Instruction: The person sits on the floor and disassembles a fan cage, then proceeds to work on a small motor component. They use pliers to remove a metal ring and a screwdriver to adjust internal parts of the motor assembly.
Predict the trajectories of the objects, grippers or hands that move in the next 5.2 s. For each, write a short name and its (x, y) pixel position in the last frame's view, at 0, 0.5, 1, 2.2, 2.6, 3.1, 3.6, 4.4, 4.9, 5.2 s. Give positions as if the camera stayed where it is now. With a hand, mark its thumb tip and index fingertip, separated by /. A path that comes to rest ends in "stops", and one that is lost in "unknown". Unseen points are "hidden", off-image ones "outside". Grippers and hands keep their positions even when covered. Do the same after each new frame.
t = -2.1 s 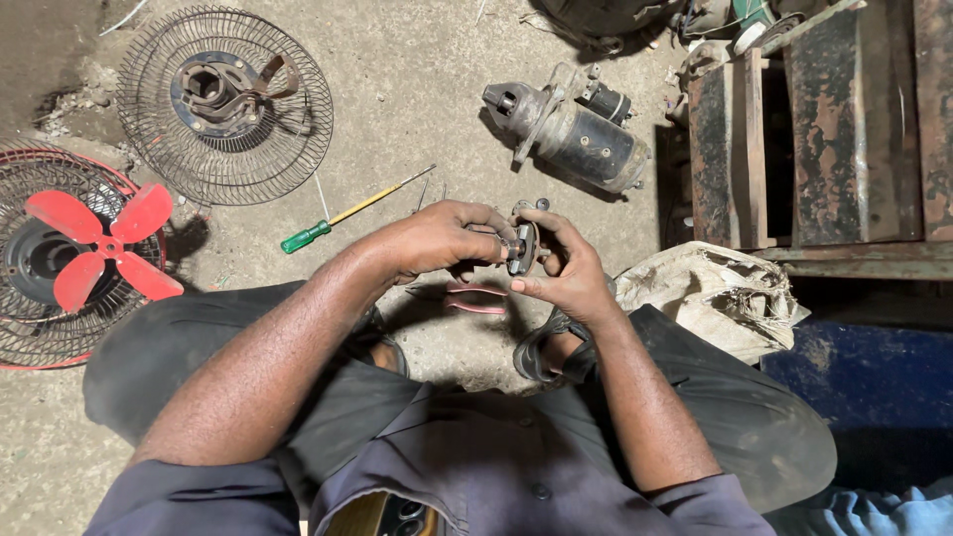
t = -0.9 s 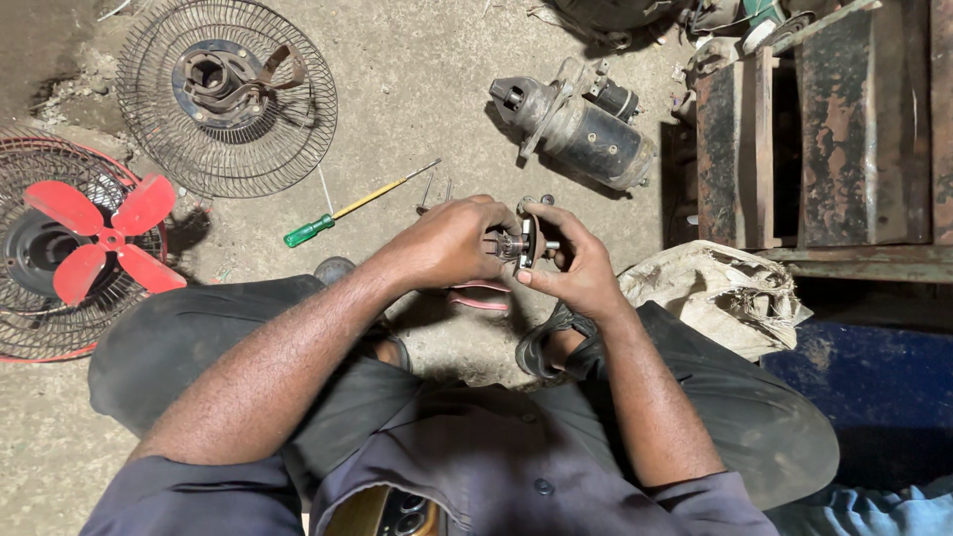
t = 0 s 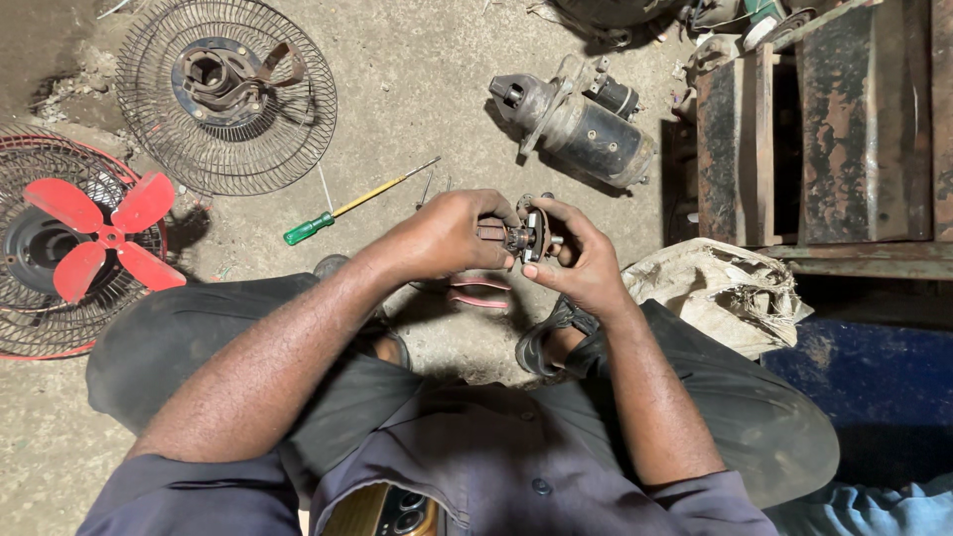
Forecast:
small motor armature with round end plate: (520, 237) (529, 232) (533, 238) (523, 220) (519, 215) (515, 212) (551, 200) (553, 198) (559, 197) (557, 206)
left hand: (503, 268)/(510, 221) (506, 257)/(525, 209) (492, 263)/(537, 243) (521, 236)/(527, 171) (531, 232)/(516, 172) (532, 227)/(509, 165) (533, 249)/(523, 220) (542, 255)/(536, 213) (542, 258)/(530, 217) (541, 262)/(533, 220)
right hand: (525, 270)/(537, 203) (533, 275)/(554, 198) (547, 269)/(553, 218) (511, 263)/(536, 218) (513, 263)/(531, 227) (515, 264)/(528, 234) (536, 242)/(555, 216) (538, 236)/(550, 210) stops

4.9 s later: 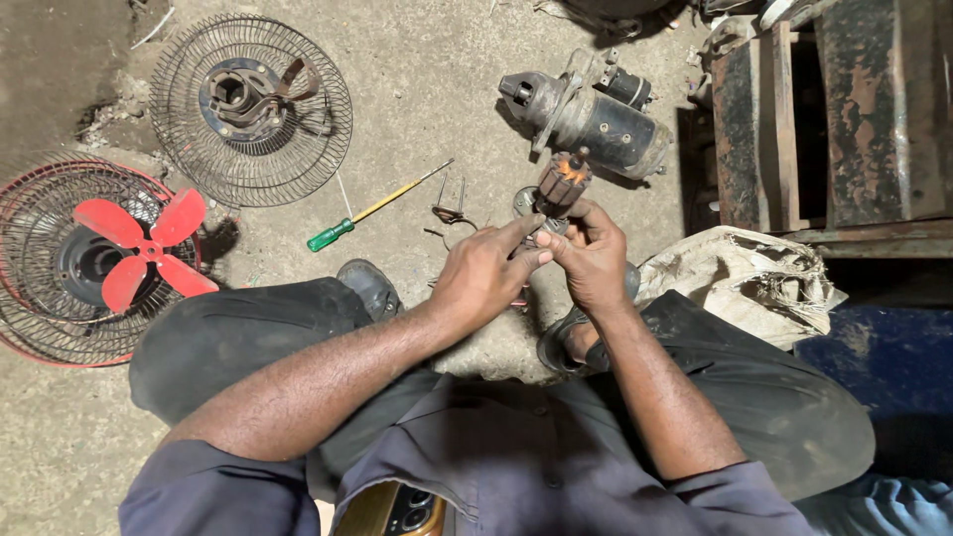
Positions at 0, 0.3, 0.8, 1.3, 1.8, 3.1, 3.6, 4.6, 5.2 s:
small motor armature with round end plate: (560, 197) (558, 206) (557, 198) (525, 244) (518, 253) (535, 236) (540, 240) (539, 227) (546, 223)
left hand: (544, 258)/(532, 218) (545, 262)/(535, 221) (540, 240)/(522, 219) (539, 210)/(542, 187) (530, 239)/(512, 208) (521, 221)/(522, 221) (529, 232)/(532, 222) (528, 257)/(526, 201) (535, 248)/(526, 193)
right hand: (541, 238)/(551, 205) (544, 241)/(552, 208) (556, 245)/(555, 224) (552, 277)/(543, 258) (547, 276)/(538, 259) (546, 277)/(562, 198) (555, 278)/(563, 207) (555, 264)/(571, 197) (567, 256)/(582, 191)

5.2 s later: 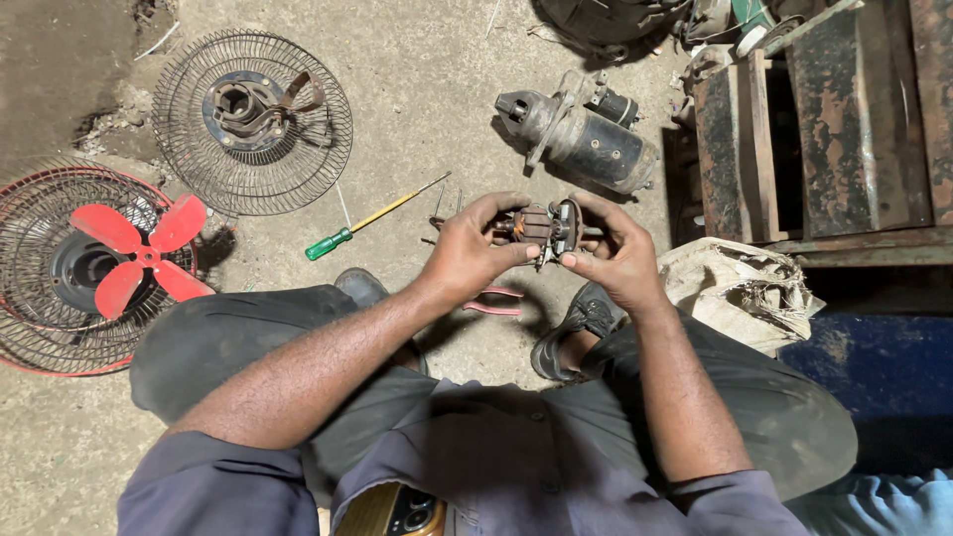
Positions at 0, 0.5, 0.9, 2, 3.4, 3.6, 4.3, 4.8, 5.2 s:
small motor armature with round end plate: (545, 228) (557, 220) (559, 218) (564, 220) (435, 162) (427, 147) (331, 120) (362, 130) (390, 125)
rusty metal drawer: (937, 112) (937, 112) (937, 112) (937, 112) (928, 84) outside outside stops
small piece of gray sandpaper: hidden hidden hidden hidden hidden hidden (856, 63) (814, 74) (572, 206)
left hand: (534, 251)/(526, 199) (512, 221)/(514, 207) (506, 214)/(506, 202) (509, 218)/(508, 201) (384, 167)/(440, 143) (378, 144)/(428, 124) (286, 118)/(330, 117) (319, 124)/(359, 114) (342, 130)/(381, 104)
right hand: (566, 260)/(579, 198) (574, 255)/(591, 192) (573, 256)/(594, 190) (564, 260)/(606, 194) (936, 125)/outside (857, 126)/(930, 68) (880, 72)/(864, 47) (825, 103)/(827, 90) (641, 212)/(639, 199)

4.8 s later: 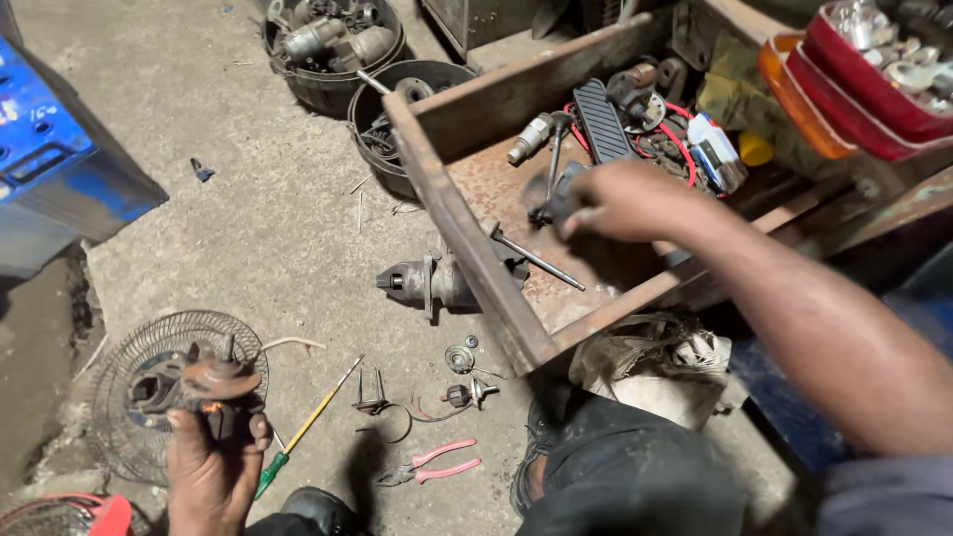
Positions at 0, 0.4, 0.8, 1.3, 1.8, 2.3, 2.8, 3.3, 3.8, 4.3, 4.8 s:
small motor armature with round end plate: (222, 395) (218, 402) (206, 407) (280, 393) (375, 378) (362, 391) (395, 403) (396, 409) (405, 413) (422, 418) (414, 426)
rusty metal drawer: (573, 186) (573, 186) (645, 171) (717, 129) (657, 161) stops
small piece of gray sandpaper: (551, 205) (381, 411) (473, 256) (695, 165) (498, 298) (414, 382) (438, 382) (414, 386) (425, 368) hidden hidden
left hand: (169, 419)/(222, 378) (157, 442)/(213, 382) (144, 451)/(198, 393) (250, 391)/(283, 382) (358, 388)/(371, 364) (371, 419)/(350, 374) (384, 453)/(354, 399) (372, 417)/(397, 406) (414, 431)/(390, 396) (429, 431)/(415, 409) (418, 452)/(405, 427)
right hand: (567, 225)/(572, 208) (447, 386)/(441, 375) (529, 287)/(509, 272) (710, 189)/(707, 149) (497, 323)/(484, 290) (429, 409)/(407, 361) (429, 380)/(430, 376) (414, 396)/(425, 378) (426, 382)/(433, 377) (446, 393)/(455, 389) (447, 405)/(444, 404)

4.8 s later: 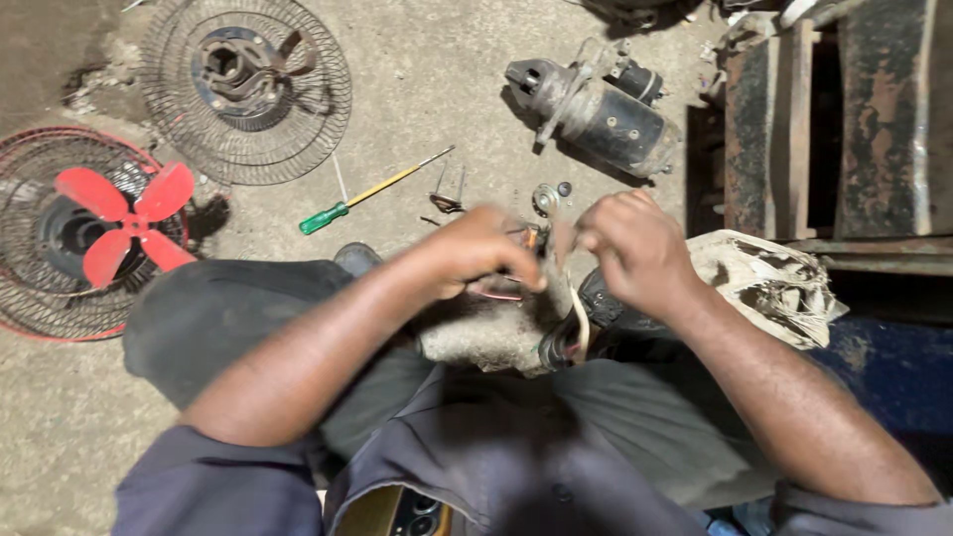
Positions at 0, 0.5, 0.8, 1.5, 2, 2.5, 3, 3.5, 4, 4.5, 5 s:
small motor armature with round end plate: (545, 241) (556, 233) (552, 249) (556, 234) (555, 227) (557, 223) (561, 234) (545, 262) (541, 249) (537, 234) (541, 232)
small piece of gray sandpaper: hidden hidden (604, 214) (594, 270) (593, 255) (598, 253) (600, 240) (604, 225) (592, 236) (582, 245) (590, 257)
left hand: (535, 267)/(529, 238) (546, 271)/(547, 212) (552, 292)/(552, 273) (534, 246)/(542, 205) (537, 243)/(536, 206) (536, 244)/(542, 203) (538, 277)/(565, 204) (540, 277)/(550, 181) (545, 260)/(552, 192) (530, 250)/(541, 182) (514, 242)/(537, 172)
right hand: (598, 238)/(593, 235) (602, 229)/(603, 233) (588, 250)/(595, 224) (586, 236)/(587, 240) (588, 217)/(597, 236) (596, 219)/(602, 232) (598, 231)/(607, 238) (581, 254)/(598, 237) (580, 246)/(590, 233) (586, 232)/(586, 234) (583, 238)/(586, 248)

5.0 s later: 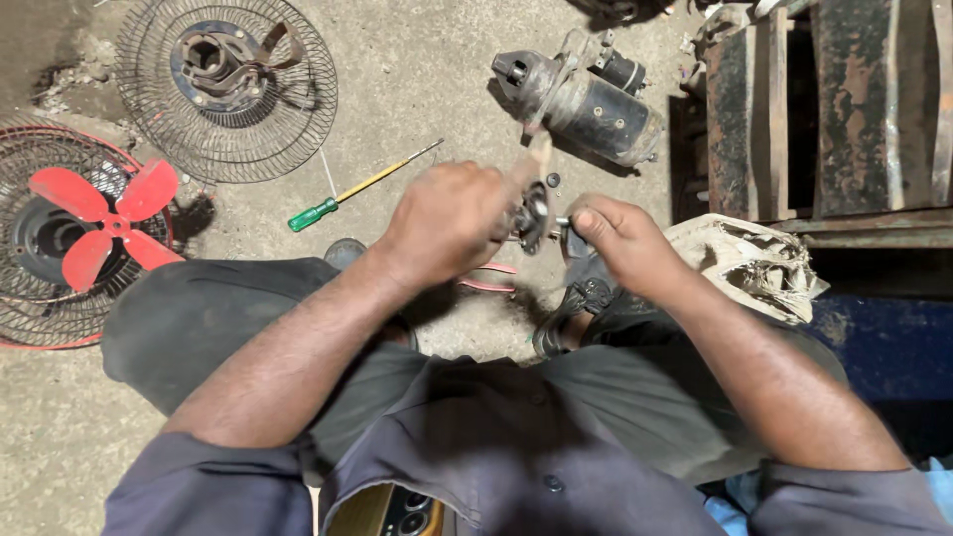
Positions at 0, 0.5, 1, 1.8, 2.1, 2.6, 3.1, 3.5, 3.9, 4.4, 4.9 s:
small motor armature with round end plate: (527, 219) (539, 240) (539, 242) (531, 213) (537, 215) (541, 230) (537, 235) (530, 245) (543, 225) (546, 213) (546, 226)
small piece of gray sandpaper: (576, 243) (581, 269) (569, 273) (576, 246) (571, 246) (574, 228) (578, 208) (582, 188) (584, 266) (588, 242) (578, 252)
left hand: (500, 230)/(521, 157) (500, 241)/(537, 177) (522, 263)/(546, 178) (527, 245)/(524, 154) (531, 261)/(543, 165) (524, 253)/(543, 163) (524, 247)/(541, 162) (531, 283)/(539, 168) (516, 249)/(561, 176) (508, 208)/(558, 151) (514, 245)/(551, 145)
right hand: (568, 223)/(572, 234) (562, 218)/(563, 247) (561, 232)/(559, 248) (570, 208)/(570, 222) (562, 213)/(569, 223) (573, 229)/(592, 233) (565, 228)/(580, 217) (589, 243)/(590, 226) (561, 210)/(558, 231) (575, 198)/(566, 210) (574, 213)/(579, 227)

